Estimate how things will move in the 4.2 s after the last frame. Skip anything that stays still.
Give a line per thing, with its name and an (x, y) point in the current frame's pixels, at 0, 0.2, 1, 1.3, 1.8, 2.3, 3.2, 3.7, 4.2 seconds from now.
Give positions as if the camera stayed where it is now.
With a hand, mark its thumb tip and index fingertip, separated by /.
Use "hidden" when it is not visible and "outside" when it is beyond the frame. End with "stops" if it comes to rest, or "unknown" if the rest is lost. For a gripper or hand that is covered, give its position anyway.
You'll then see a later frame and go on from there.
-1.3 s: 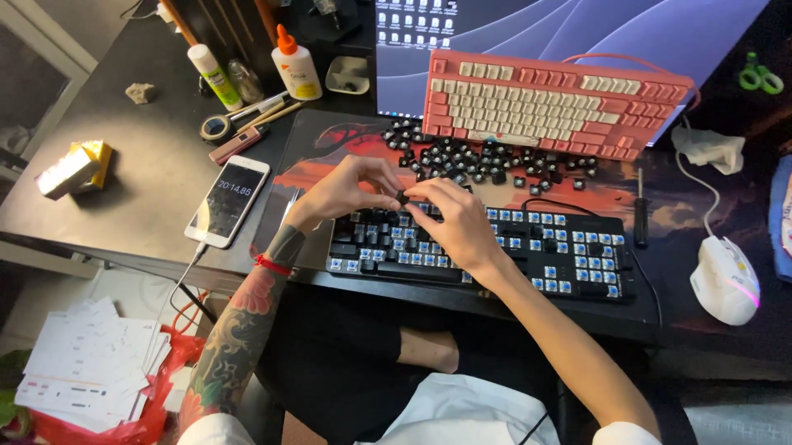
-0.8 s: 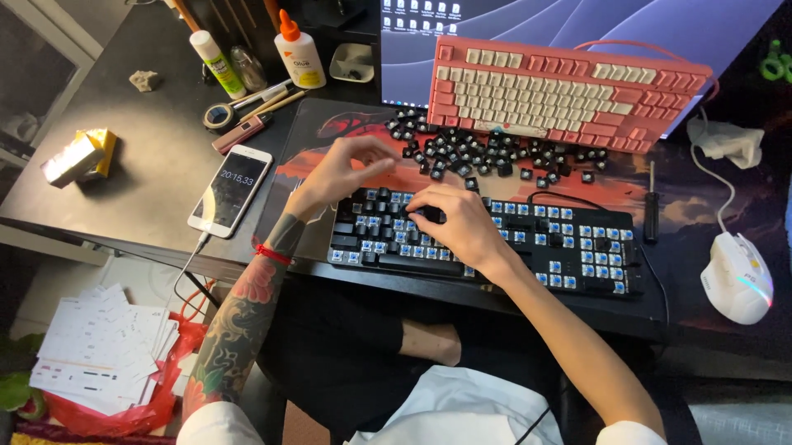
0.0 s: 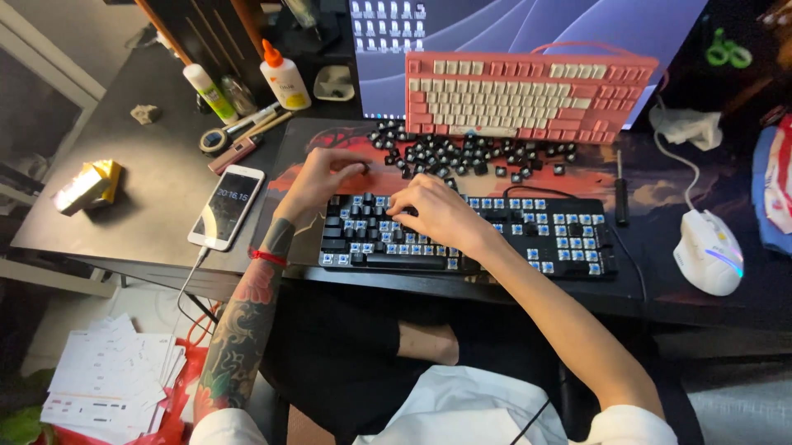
black keycap: (365, 169) (379, 172) (390, 186) (390, 187) (389, 194) (357, 239) hidden hidden hidden
left hand: (365, 167)/(373, 158) (376, 174)/(383, 163) (383, 189)/(390, 181) (387, 194)/(392, 188) (383, 192)/(386, 191) (355, 140)/(367, 156) stops
right hand: (397, 218)/(395, 217) (405, 200)/(398, 185) (390, 194)/(380, 174) (388, 197)/(381, 174) (389, 200)/(383, 185) (360, 245)/(359, 236) (352, 254)/(356, 249) (363, 253)/(356, 249) (361, 250)/(359, 245)

